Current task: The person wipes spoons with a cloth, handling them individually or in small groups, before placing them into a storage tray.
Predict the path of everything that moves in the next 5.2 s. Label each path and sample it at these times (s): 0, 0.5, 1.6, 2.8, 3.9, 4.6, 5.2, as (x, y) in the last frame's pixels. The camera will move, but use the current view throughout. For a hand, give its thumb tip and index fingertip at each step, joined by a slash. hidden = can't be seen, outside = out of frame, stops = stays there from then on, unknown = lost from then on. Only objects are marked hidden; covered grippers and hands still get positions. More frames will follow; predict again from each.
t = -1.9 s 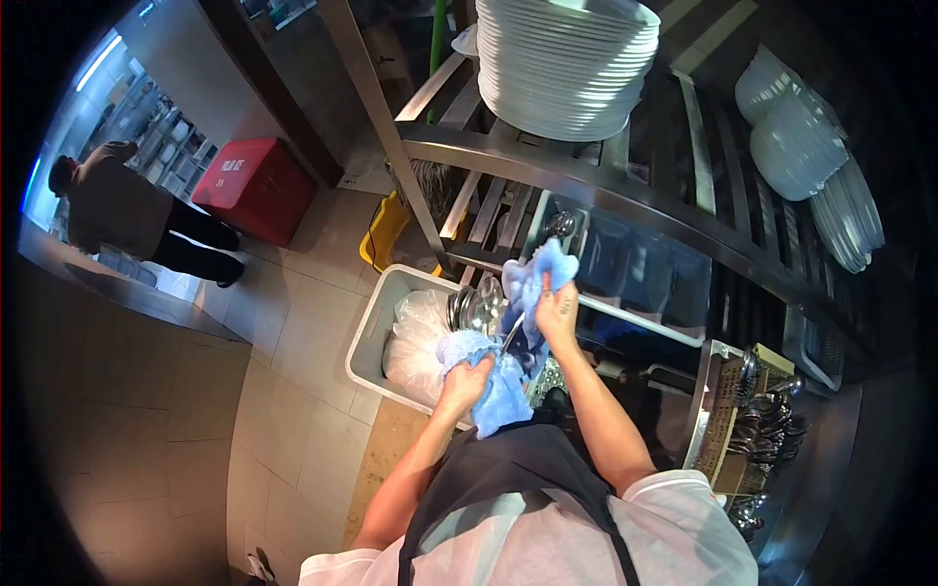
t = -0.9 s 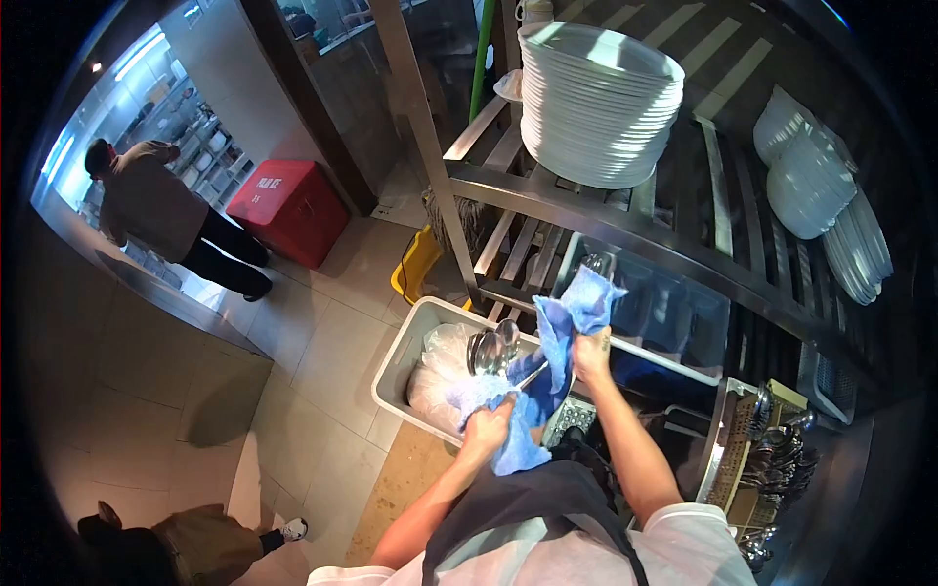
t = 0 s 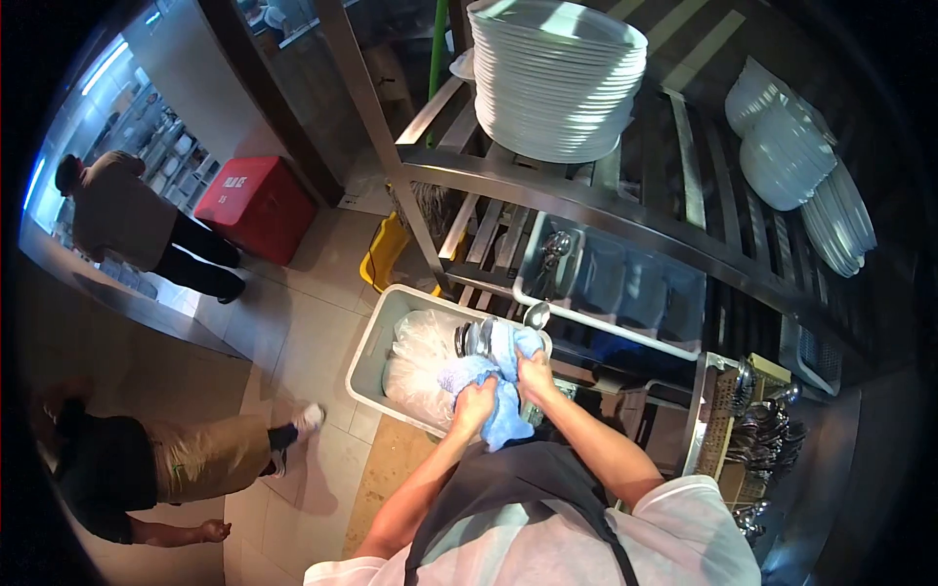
blue cloth: (495, 384) (492, 388) (508, 366) (536, 376) (504, 374) (517, 362) (519, 381)
bunch of metal spoons: (475, 340) (476, 343) (473, 325) (492, 339) (486, 335) (474, 324) (492, 356)
metal spoon: hidden hidden hidden (524, 365) (532, 318) (520, 349) (551, 299)
left hand: (493, 375)/(486, 393) (481, 379)/(474, 394) (486, 373)/(476, 377) (507, 390)/(502, 391) (497, 374)/(490, 395) (496, 365)/(492, 392) (497, 388)/(490, 403)
right hand: (513, 355)/(514, 352) (509, 342)/(495, 345) (573, 316)/(563, 293) (579, 312)/(575, 308) (520, 342)/(513, 340) (560, 295)/(552, 294) (546, 319)/(540, 325)

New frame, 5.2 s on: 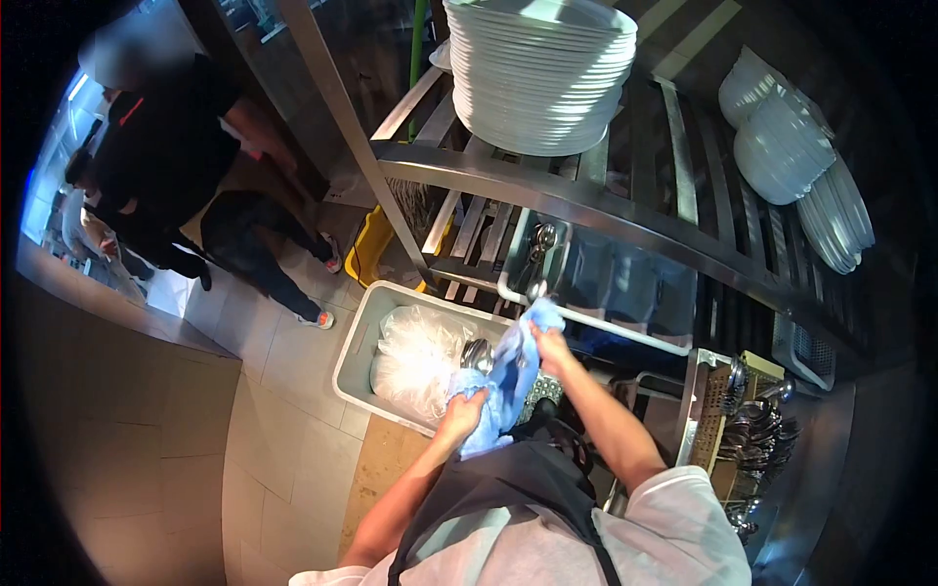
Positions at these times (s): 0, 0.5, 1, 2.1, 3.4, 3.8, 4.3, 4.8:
blue cloth: (504, 381) (475, 373) (496, 373) (497, 375) (495, 393) (486, 367) (489, 361) (499, 373)
bunch of metal spoons: (476, 356) (468, 327) (476, 329) (455, 330) (457, 337) (456, 333) (464, 322) (475, 336)
metal spoon: hidden hidden (511, 318) (501, 360) (489, 381) (530, 311) (526, 305) hidden
left hand: (482, 390)/(476, 404) (474, 370)/(477, 375) (490, 373)/(491, 375) (473, 377)/(472, 374) (466, 385)/(466, 385) (478, 371)/(481, 374) (480, 365)/(481, 367) (478, 377)/(479, 387)
right hand: (532, 317)/(526, 323) (483, 340)/(488, 328) (527, 310)/(508, 312) (557, 306)/(547, 302) (526, 358)/(515, 337) (509, 335)/(506, 326) (514, 325)/(507, 325) (537, 307)/(520, 312)

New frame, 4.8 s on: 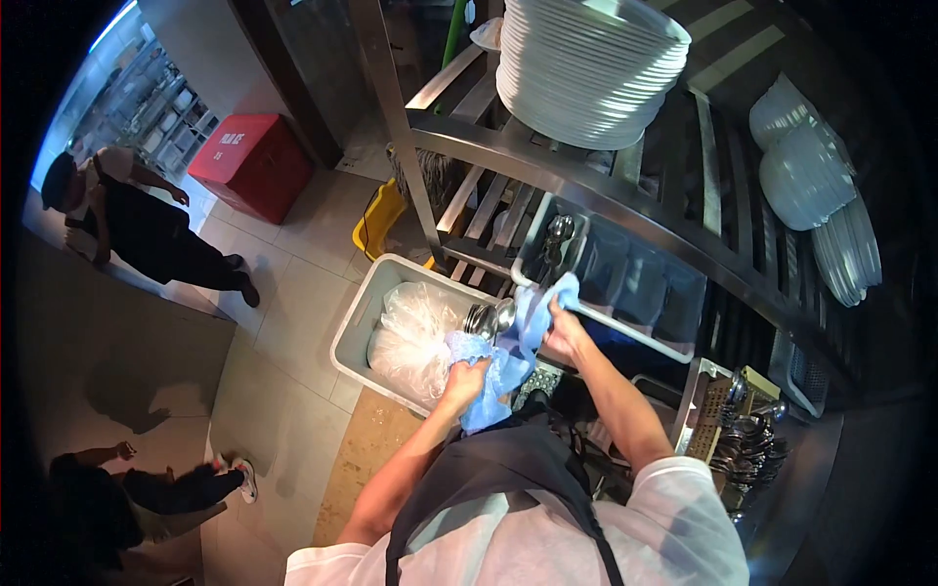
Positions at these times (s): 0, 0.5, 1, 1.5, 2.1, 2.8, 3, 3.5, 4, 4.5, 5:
bunch of metal spoons: (487, 319) (481, 322) (470, 318) (469, 314) (484, 322) (480, 308) (485, 306) (464, 302) (481, 319) (494, 315) (480, 312)
metal spoon: hidden (506, 349) (524, 322) (541, 297) hidden hidden hidden hidden hidden hidden hidden
left hand: (486, 361)/(485, 372) (484, 367)/(487, 364) (482, 360)/(482, 361) (485, 357)/(487, 357) (479, 353)/(474, 367) (492, 354)/(489, 355) (488, 348)/(481, 350) (477, 341)/(479, 344) (480, 353)/(471, 367) (475, 338)/(484, 358) (481, 353)/(476, 361)
right hand: (550, 297)/(532, 300) (534, 309)/(538, 291) (537, 321)/(527, 314) (523, 312)/(515, 305) (514, 327)/(500, 329) (502, 318)/(501, 306) (514, 303)/(517, 293) (536, 308)/(541, 293) (560, 307)/(547, 301) (531, 320)/(525, 307) (533, 302)/(533, 293)

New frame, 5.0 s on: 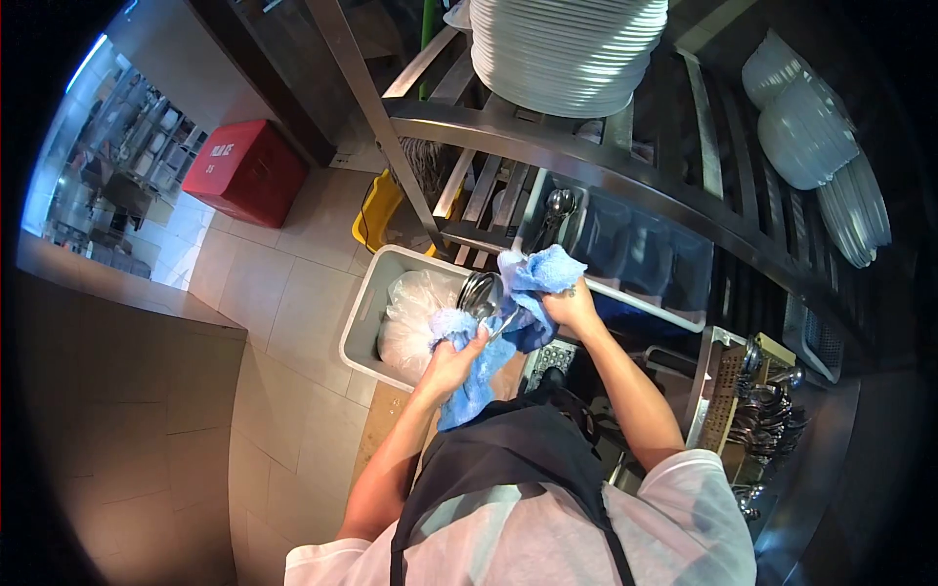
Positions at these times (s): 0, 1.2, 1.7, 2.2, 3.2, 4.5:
blue cloth: (501, 334) (499, 331) (499, 331) (503, 348) (499, 350) (522, 346)
bunch of metal spoons: (479, 296) (469, 294) (468, 285) (481, 307) (452, 299) (479, 323)
metal spoon: (503, 324) (540, 261) (539, 268) hidden hidden hidden
metal spoon: hidden hidden hidden hidden (499, 327) (546, 251)
right hand: (532, 282)/(531, 272) (522, 278)/(518, 272) (511, 302)/(514, 292) (528, 300)/(510, 307) (532, 287)/(527, 282) (548, 267)/(530, 275)

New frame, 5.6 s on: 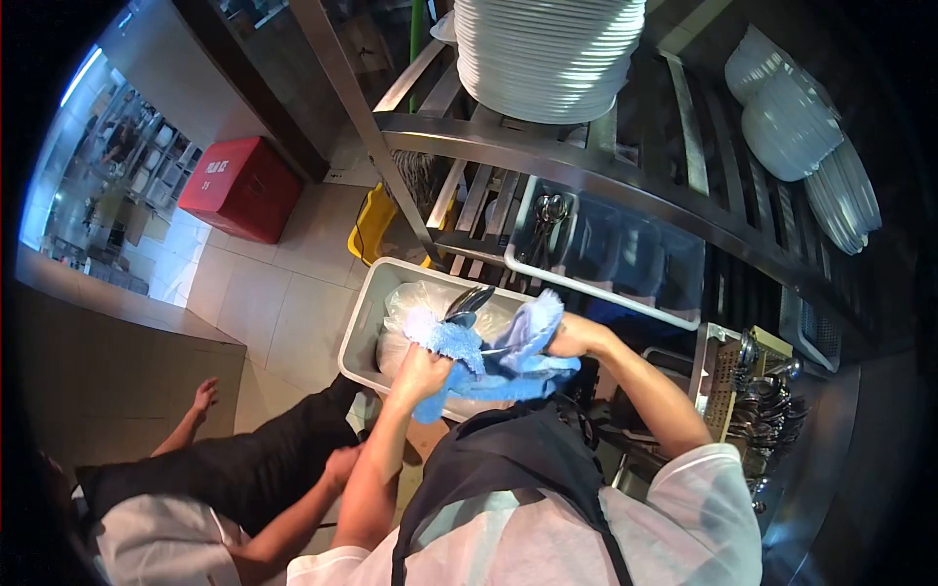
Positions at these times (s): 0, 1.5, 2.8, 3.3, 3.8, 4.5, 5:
blue cloth: (495, 366) (516, 341) (490, 346) (496, 364) (493, 338) (501, 330) (497, 338)
metal spoon: (495, 352) (508, 333) hidden (493, 345) (498, 323) (504, 326) (523, 305)
left hand: (452, 348)/(458, 339) (476, 363)/(483, 356) (472, 359)/(479, 351) (447, 358)/(456, 351) (464, 357)/(473, 351) (478, 351)/(486, 344) (483, 349)/(487, 341)
right hand: (528, 347)/(513, 337) (550, 269)/(547, 256) (510, 303)/(511, 294) (532, 327)/(520, 321) (525, 284)/(524, 271) (541, 277)/(537, 269) (536, 286)/(525, 280)

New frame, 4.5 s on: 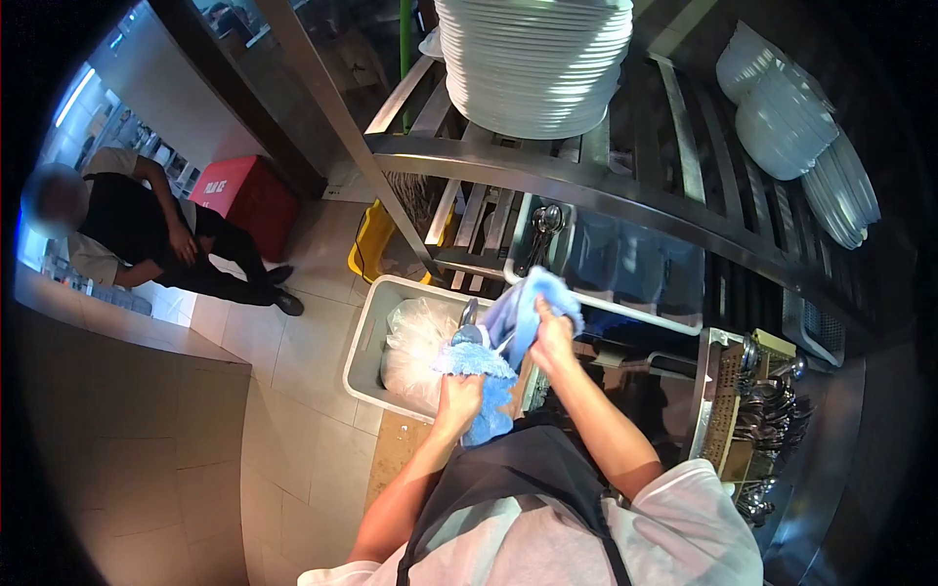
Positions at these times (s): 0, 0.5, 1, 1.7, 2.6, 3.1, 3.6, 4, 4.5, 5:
blue cloth: (501, 349) (497, 356) (498, 374) (479, 374) (508, 374) (505, 337) (486, 348) (515, 358) (489, 356) (502, 382)
bunch of metal spoons: (467, 324) (475, 324) (488, 345) (462, 338) (457, 309) (462, 307) (457, 300) (475, 337) (470, 340) (462, 345)
metal spoon: (504, 344) (523, 322) (538, 304) hidden hidden hidden hidden hidden hidden hidden
metal spoon: hidden hidden hidden hidden (494, 348) (512, 339) (525, 289) (551, 250) hidden hidden
left hand: (479, 371)/(487, 363) (484, 369)/(488, 360) (485, 384)/(492, 379) (469, 383)/(474, 373) (461, 371)/(469, 359) (480, 371)/(489, 363) (483, 353)/(484, 338) (477, 376)/(483, 368) (482, 382)/(489, 368) (460, 375)/(466, 360)
right hand: (539, 294)/(535, 286) (535, 302)/(524, 298) (514, 344)/(507, 337) (488, 341)/(483, 340) (536, 321)/(527, 319) (537, 290)/(538, 276) (501, 331)/(496, 320) (541, 285)/(527, 292) (514, 316)/(514, 305) (528, 344)/(517, 337)

